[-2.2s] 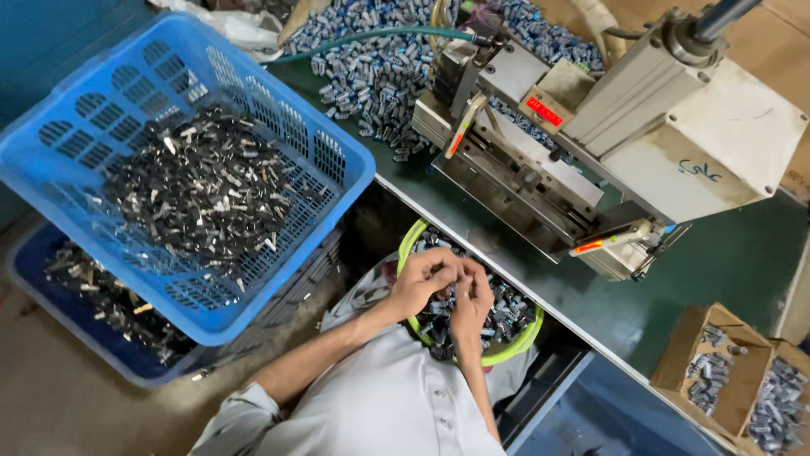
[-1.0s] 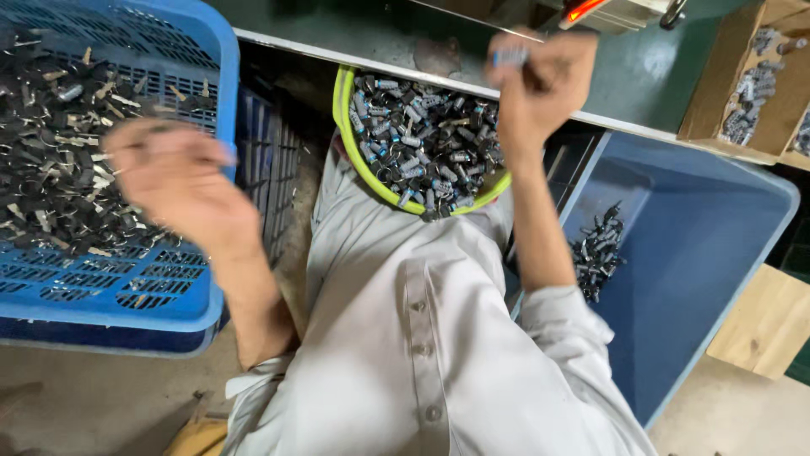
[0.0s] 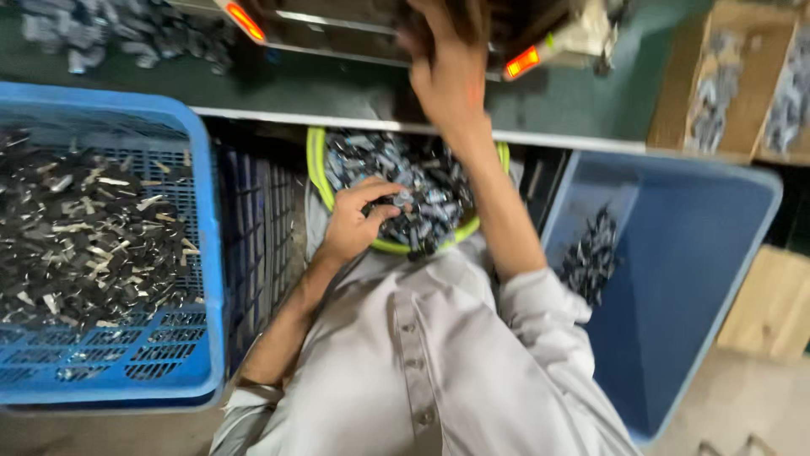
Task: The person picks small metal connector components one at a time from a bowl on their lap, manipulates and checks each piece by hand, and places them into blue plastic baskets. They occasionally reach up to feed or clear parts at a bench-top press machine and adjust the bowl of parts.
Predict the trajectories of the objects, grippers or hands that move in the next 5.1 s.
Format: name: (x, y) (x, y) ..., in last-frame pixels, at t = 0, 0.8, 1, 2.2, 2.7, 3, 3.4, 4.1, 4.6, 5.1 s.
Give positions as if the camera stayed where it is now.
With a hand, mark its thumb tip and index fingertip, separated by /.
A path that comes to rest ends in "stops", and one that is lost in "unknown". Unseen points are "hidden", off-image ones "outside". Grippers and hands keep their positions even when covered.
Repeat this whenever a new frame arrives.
blue-capped metal lock cylinder: (402, 199) (402, 168) (423, 159) outside hidden hidden hidden hidden hidden hidden
blue-capped metal lock cylinder: hidden hidden hidden hidden (378, 159) (386, 157) (365, 161) (455, 114) (433, 124) (420, 135)
black-headed keys on ring: hidden hidden hidden hidden (356, 159) (351, 168) (323, 174) hidden hidden hidden
left hand: (396, 209)/(404, 187) (373, 182)/(383, 169) (360, 188)/(362, 177) (351, 157)/(361, 166) (374, 164)/(364, 147) (368, 167)/(362, 156) (327, 179)/(324, 169) (82, 266)/(105, 221) (246, 392)/(323, 386) (268, 417)/(318, 419)
right hand: (409, 45)/(414, 10) (405, 176)/(424, 163) (418, 165)/(432, 150) (427, 48)/(411, 27) (396, 161)/(395, 153) (387, 167)/(404, 148) (373, 170)/(389, 144) (449, 117)/(468, 94) (427, 138)/(442, 108) (422, 137)/(429, 123)

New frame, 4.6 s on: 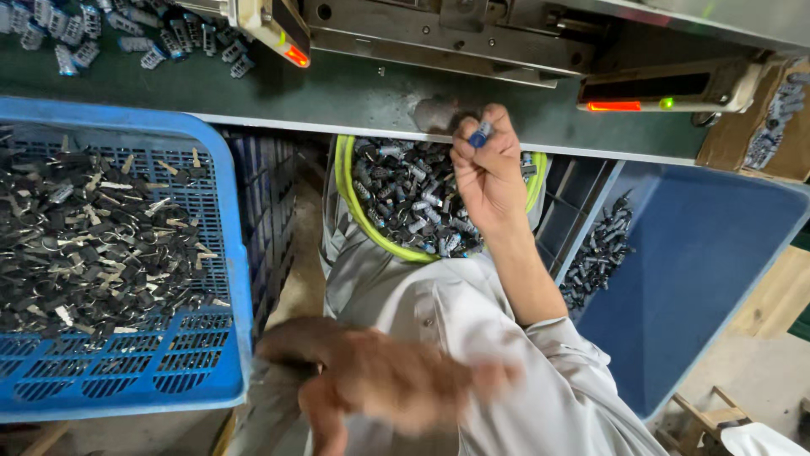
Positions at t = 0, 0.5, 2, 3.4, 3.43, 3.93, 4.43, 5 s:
blue-capped metal lock cylinder: (478, 134) (462, 144) (450, 202) (466, 197) (465, 195) (459, 180) (460, 24) hidden
black-headed keys on ring: hidden hidden hidden (433, 198) (433, 196) (446, 217) (381, 178) (378, 174)
left hand: outside outside (466, 206)/(468, 181) (457, 204)/(449, 188) (456, 203)/(447, 189) (431, 220)/(443, 208) (391, 180)/(383, 170) (392, 177)/(384, 169)
right hand: (472, 151)/(490, 117) (464, 148)/(472, 130) (447, 195)/(446, 187) (472, 193)/(490, 187) (471, 192)/(491, 185) (459, 178)/(472, 168) (483, 46)/(480, 38) (491, 11)/(487, 5)

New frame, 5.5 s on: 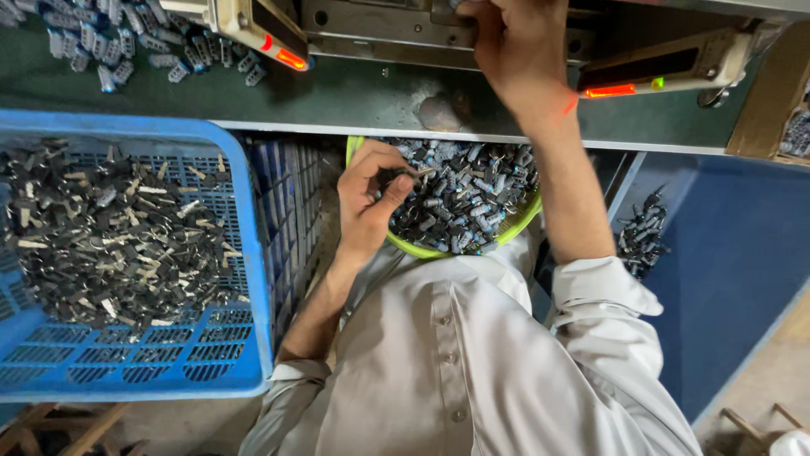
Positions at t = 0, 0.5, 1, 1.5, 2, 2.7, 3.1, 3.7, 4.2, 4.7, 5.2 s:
blue-capped metal lock cylinder: hidden (427, 165) (438, 172) (472, 62) hidden hidden hidden hidden hidden hidden hidden
blue-capped metal lock cylinder: hidden hidden hidden hidden hidden (429, 174) (433, 174) (440, 160) (503, 126) outside outside
black-headed keys on ring: hidden hidden hidden hidden hidden (410, 175) (405, 180) (416, 190) (388, 175) hidden hidden
left hand: (411, 181)/(405, 174) (404, 202)/(413, 186) (423, 188)/(420, 175) (390, 205)/(388, 188) (418, 185)/(412, 176) (420, 179)/(414, 158) (426, 172)/(420, 159) (425, 187)/(420, 181) (407, 171)/(399, 165) (370, 208)/(388, 216) (397, 205)/(403, 210)

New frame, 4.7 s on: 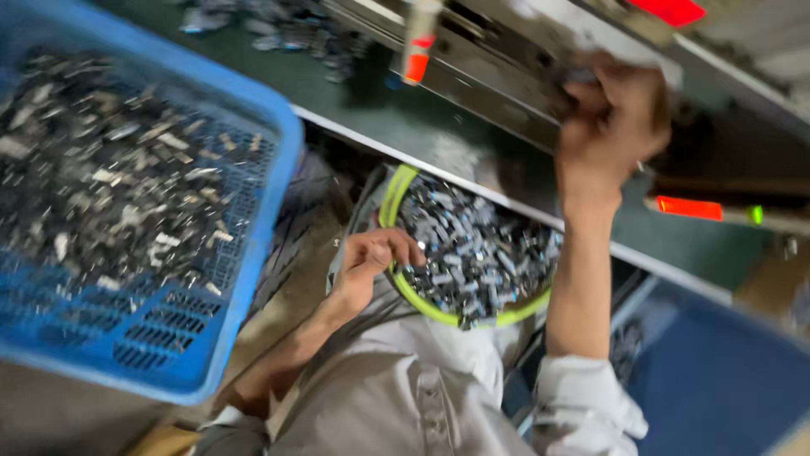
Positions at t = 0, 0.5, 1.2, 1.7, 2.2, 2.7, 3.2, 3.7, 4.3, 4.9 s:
blue-capped metal lock cylinder: hidden hidden hidden hidden hidden hidden hidden hidden (462, 244) (476, 262)
left hand: (395, 246)/(407, 261) (432, 253)/(432, 260) (424, 243)/(420, 230) (444, 257)/(443, 245) (443, 288)/(447, 271) (437, 256)/(446, 253) (427, 222)/(416, 217) (449, 261)/(451, 230) (453, 254)/(454, 231) (440, 249)/(444, 239)
right hand: (599, 88)/(599, 75) (530, 201)/(528, 184) (484, 226)/(510, 224) unknown

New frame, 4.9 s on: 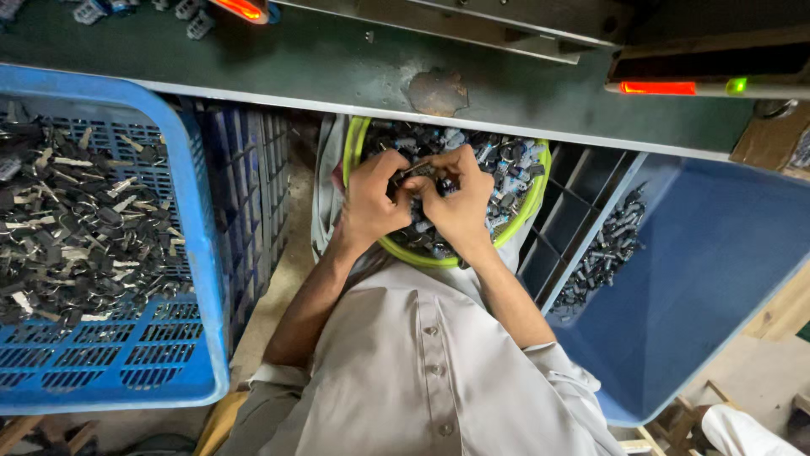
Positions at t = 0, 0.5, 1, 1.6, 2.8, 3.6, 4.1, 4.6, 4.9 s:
blue-capped metal lock cylinder: (445, 184) outside outside hidden hidden hidden hidden hidden hidden
black-headed keys on ring: (408, 175) (390, 163) (376, 161) (391, 164) (379, 154) stops
left hand: (404, 181)/(404, 170) (409, 164)/(400, 155) (395, 158)/(384, 150) (405, 170)/(388, 149) (371, 163)/(374, 142) (378, 161)/(379, 140) stops
right hand: (429, 171)/(442, 165) (535, 4)/outside (439, 147)/(437, 136) (441, 163)/(439, 154) (540, 2)/outside outside unknown

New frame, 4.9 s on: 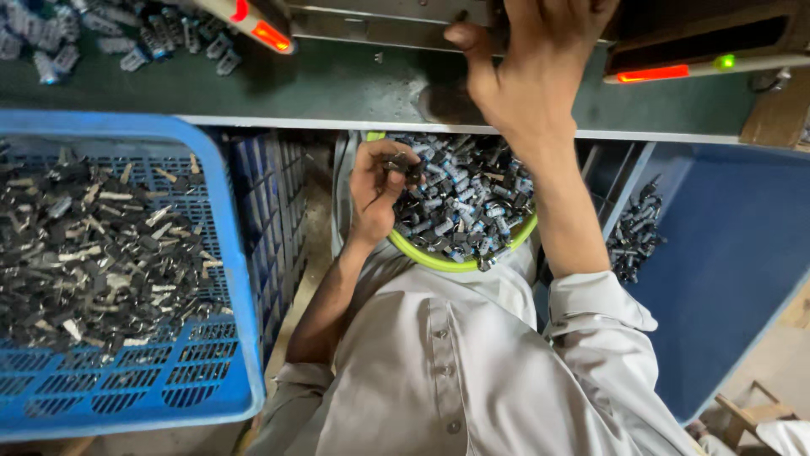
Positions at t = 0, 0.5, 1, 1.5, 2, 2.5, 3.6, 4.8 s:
lime green bowl of parts: (458, 196) (458, 196) (458, 196) (458, 196) (458, 196) (458, 196) (438, 178) (447, 178)
blue-capped metal lock cylinder: hidden hidden (430, 186) (462, 171) hidden hidden hidden hidden
black-headed keys on ring: (399, 163) (396, 164) (391, 195) (234, 291) hidden hidden hidden hidden
left hand: (399, 173)/(398, 152) (392, 176)/(395, 155) (417, 201)/(392, 172) (321, 222)/(282, 179) (404, 174)/(372, 132) (391, 196)/(378, 127) (358, 178)/(329, 118) (445, 210)/(449, 202)
right hand: (458, 31)/outside (457, 163)/(468, 151) (442, 187)/(440, 172) (453, 188)/(466, 157) unknown

